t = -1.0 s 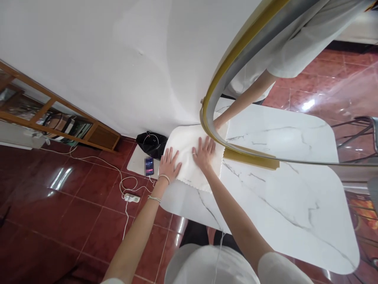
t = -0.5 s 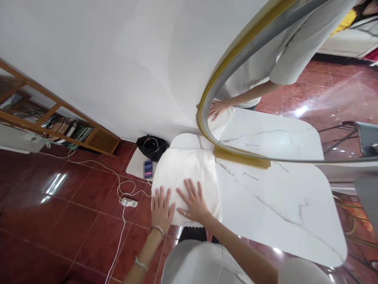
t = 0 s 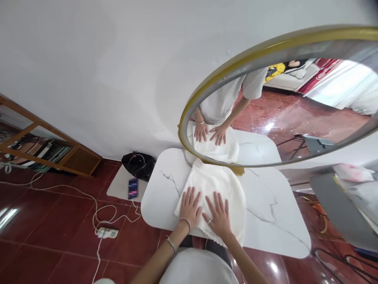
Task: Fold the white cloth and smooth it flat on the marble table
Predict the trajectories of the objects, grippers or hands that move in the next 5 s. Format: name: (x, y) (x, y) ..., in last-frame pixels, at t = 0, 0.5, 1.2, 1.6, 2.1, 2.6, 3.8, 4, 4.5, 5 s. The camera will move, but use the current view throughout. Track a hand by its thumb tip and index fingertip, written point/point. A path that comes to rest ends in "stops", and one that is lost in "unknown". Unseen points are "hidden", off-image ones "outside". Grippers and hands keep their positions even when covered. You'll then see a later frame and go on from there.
white cloth: (213, 199) (174, 201) (206, 197) (211, 200) (226, 216) (333, 174) (269, 109) (303, 103) (294, 111) (306, 107)
left hand: (199, 206)/(201, 192) (157, 219)/(158, 207) (189, 180)/(187, 176) (203, 176)/(205, 169) (252, 209)/(255, 211) outside outside/(292, 5) outside (271, 3)/(270, 17) (253, 59)/(258, 41)
right hand: (205, 212)/(207, 197) (165, 236)/(164, 206) (207, 209)/(204, 197) (209, 202)/(205, 195) (214, 214)/(212, 203) outside/(311, 160) (316, 77)/(347, 31) (348, 80)/outside (352, 56)/outside (279, 70)/(274, 36)

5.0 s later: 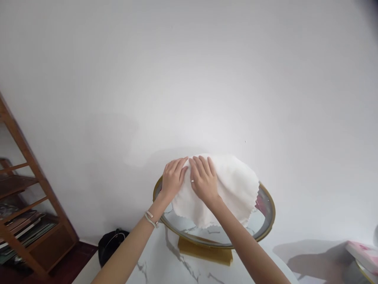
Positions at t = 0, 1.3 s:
white cloth: (217, 189) (201, 197)
left hand: (185, 167)/(188, 159) (168, 197)/(172, 186)
right hand: (196, 172)/(189, 160) (179, 194)/(170, 185)

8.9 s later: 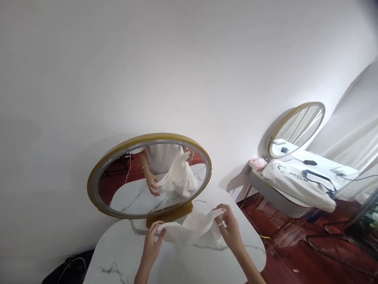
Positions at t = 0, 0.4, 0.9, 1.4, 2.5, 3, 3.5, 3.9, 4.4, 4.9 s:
white cloth: (195, 229) (199, 229) (201, 242) (201, 246) (232, 201) (242, 196) (257, 249) (225, 239) (221, 241) (212, 222)
left hand: (166, 227)/(165, 227) (160, 235)/(160, 231) (159, 253)/(159, 256) (161, 264)/(160, 268) (189, 190)/(187, 191) (203, 214)/(197, 207) (202, 229)/(199, 234) (190, 212)/(191, 209) (202, 210)/(196, 202) unknown
right hand: (216, 217)/(215, 210) (224, 212)/(226, 214) (228, 221)/(226, 224) (234, 225)/(234, 226) (256, 166)/(256, 163) (275, 181)/(273, 172) (265, 197)/(261, 191) (226, 191)/(226, 188) (208, 214)/(205, 203) (201, 200)/(200, 192)

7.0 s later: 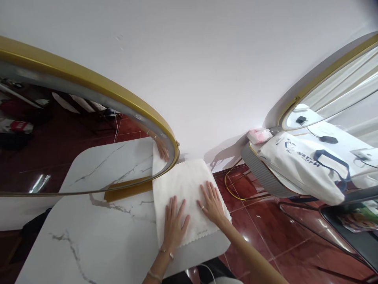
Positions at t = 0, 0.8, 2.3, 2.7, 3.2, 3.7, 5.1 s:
white cloth: (189, 202) (196, 225) (156, 230) (166, 226) (116, 243) (143, 234) (87, 238)
left hand: (186, 215)/(184, 200) (194, 238)/(195, 221) (143, 197)/(143, 187) (173, 194)/(169, 183) (133, 206)/(133, 193) (166, 201)/(166, 187) (97, 209)/(94, 198)
right hand: (198, 200)/(201, 185) (208, 219)/(213, 204) (154, 257)/(154, 227) (171, 246)/(170, 220) (116, 273)/(123, 238) (147, 253)/(149, 227) (102, 217)/(108, 198)

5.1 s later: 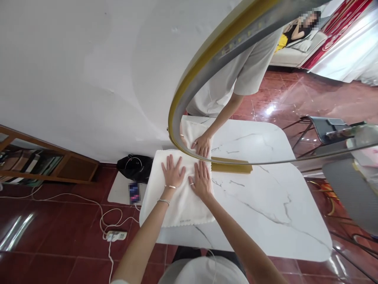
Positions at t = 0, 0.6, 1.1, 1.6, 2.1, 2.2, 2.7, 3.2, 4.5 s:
white cloth: (179, 188) (177, 178) (179, 177) (174, 179) (179, 177) (179, 173) (168, 192) (194, 211) (190, 198)
left hand: (184, 168)/(181, 158) (182, 159)/(180, 151) (185, 157)/(182, 150) (171, 173)/(167, 162) (179, 182)/(176, 169) (179, 174)/(176, 162) (165, 199)/(161, 187) (191, 220)/(189, 204) (196, 182)/(196, 171)
right hand: (190, 176)/(196, 162) (189, 160)/(192, 156) (193, 158)/(193, 158) (182, 168)/(178, 162) (184, 176)/(187, 163) (183, 168)/(188, 156) (173, 197)/(169, 188) (194, 244)/(193, 215) (199, 189)/(203, 175)

